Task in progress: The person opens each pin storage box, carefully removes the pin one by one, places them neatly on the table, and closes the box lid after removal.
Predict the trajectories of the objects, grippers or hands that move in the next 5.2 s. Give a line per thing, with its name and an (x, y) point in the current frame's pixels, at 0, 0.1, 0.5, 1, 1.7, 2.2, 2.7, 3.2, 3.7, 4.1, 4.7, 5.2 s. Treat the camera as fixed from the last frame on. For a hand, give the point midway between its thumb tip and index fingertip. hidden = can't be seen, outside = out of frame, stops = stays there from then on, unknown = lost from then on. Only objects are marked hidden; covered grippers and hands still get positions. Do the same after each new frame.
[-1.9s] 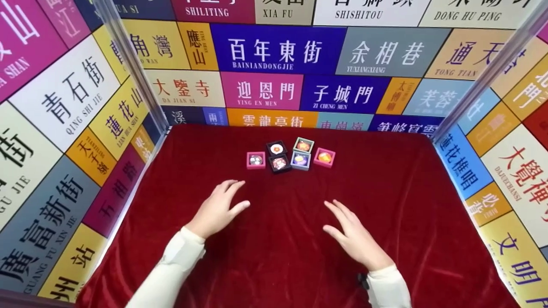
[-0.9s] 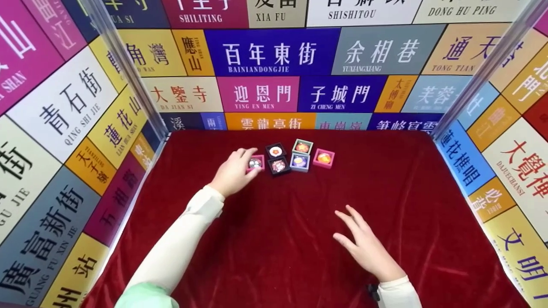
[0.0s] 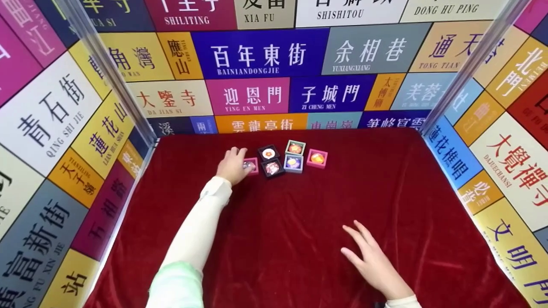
pink pin storage box: (250, 166) (250, 166) (251, 167) (251, 166) (250, 163) (250, 170) (246, 193) (244, 195) (246, 201) (253, 206) (273, 212) (284, 215)
round white pin with dark pattern: (249, 166) (249, 166) (250, 167) (251, 166) (249, 164) (250, 170) (246, 193) (244, 195) (246, 202) (253, 206) (273, 212) (284, 215)
left hand: (255, 155) (256, 155) (257, 159) (256, 162) (254, 158) (252, 164) (248, 186) (245, 188) (245, 196) (253, 201) (272, 206) (282, 209)
right hand: (347, 233) (350, 235) (357, 240) (358, 241) (355, 238) (350, 234) (343, 232) (340, 231) (337, 228) (327, 215) (316, 211) (303, 203)

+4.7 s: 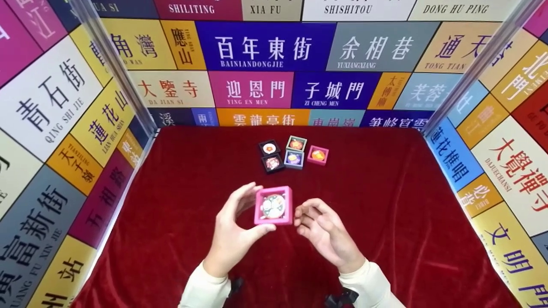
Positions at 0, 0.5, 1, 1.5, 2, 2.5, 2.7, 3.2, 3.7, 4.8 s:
pink pin storage box: (273, 206) (284, 211) (288, 212) (288, 213) (288, 212) (286, 212) (287, 213) (286, 215) (288, 218) (292, 225)
round white pin with dark pattern: (273, 206) (284, 211) (289, 212) (288, 213) (287, 212) (285, 212) (285, 214) (284, 215) (287, 218) (291, 226)
left hand: (271, 200) (281, 204) (287, 206) (289, 206) (302, 206) (299, 206) (301, 208) (303, 209) (304, 211) (308, 221)
right hand: (315, 208) (302, 199) (300, 199) (301, 197) (297, 198) (294, 196) (293, 196) (292, 198) (295, 199) (298, 205)

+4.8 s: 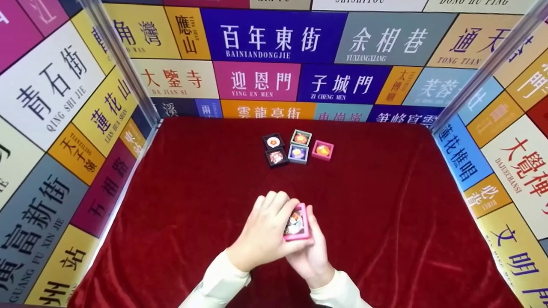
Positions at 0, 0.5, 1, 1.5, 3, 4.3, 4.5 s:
right hand: (303, 203) (297, 201) (296, 205) (295, 211) (299, 203) (297, 211) (298, 211)

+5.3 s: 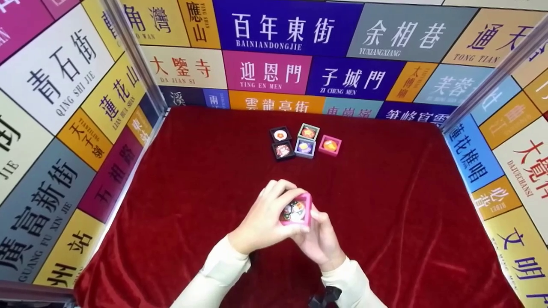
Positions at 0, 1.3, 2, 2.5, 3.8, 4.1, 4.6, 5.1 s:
pink pin storage box: (296, 210) (294, 199) (292, 205) (272, 195) (255, 191) (253, 184) (246, 175) (244, 179)
round white pin with dark pattern: (295, 210) (297, 199) (294, 202) (333, 187) (347, 206) stops
left hand: (314, 209) (290, 193) (291, 197) (269, 188) (254, 186) (250, 179) (244, 170) (244, 174)
right hand: (307, 201) (320, 184) (297, 195) (337, 182) (350, 201) stops

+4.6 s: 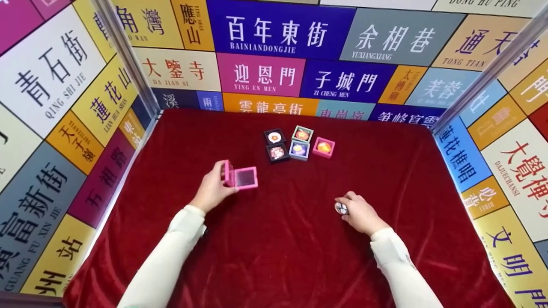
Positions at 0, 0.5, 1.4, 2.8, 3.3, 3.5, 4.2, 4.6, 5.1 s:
black pin storage box: (277, 152) (277, 152) (277, 152) (280, 153) (282, 152) (287, 153) (276, 191) (274, 210) (272, 223)
round red and white pin: (277, 152) (277, 152) (277, 152) (279, 153) (280, 152) (285, 153) (276, 191) (274, 209) (272, 222)
left hand: (239, 172) (238, 176) (257, 144) (282, 153) (284, 147) (288, 150) (276, 190) (274, 208) (272, 224)
right hand: (345, 204) (344, 207) (341, 204) (339, 206) (339, 202) (338, 203) (345, 196) (341, 197) (341, 218)

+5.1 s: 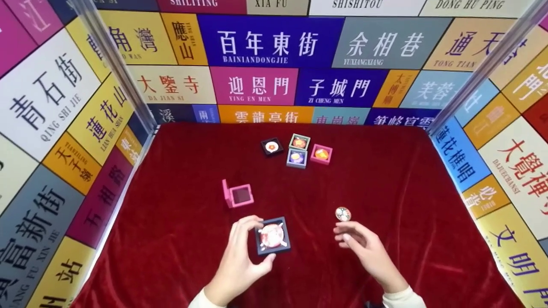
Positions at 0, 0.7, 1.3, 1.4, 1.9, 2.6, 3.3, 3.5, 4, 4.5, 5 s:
black pin storage box: (272, 236) (293, 233) (289, 237) (290, 237) (290, 239) (295, 233) (291, 238) (291, 238) (291, 239) (291, 234) (289, 229)
round red and white pin: (272, 235) (292, 231) (289, 236) (290, 236) (288, 239) (293, 233) (290, 238) (290, 237) (291, 239) (295, 233) (292, 229)
left hand: (272, 236) (295, 230) (303, 230) (304, 231) (304, 233) (310, 227) (307, 233) (306, 233) (308, 233) (287, 221) (284, 224)
right hand: (342, 226) (305, 223) (299, 224) (298, 223) (297, 221) (302, 217) (302, 219) (301, 220) (301, 228) (305, 223) (306, 214)

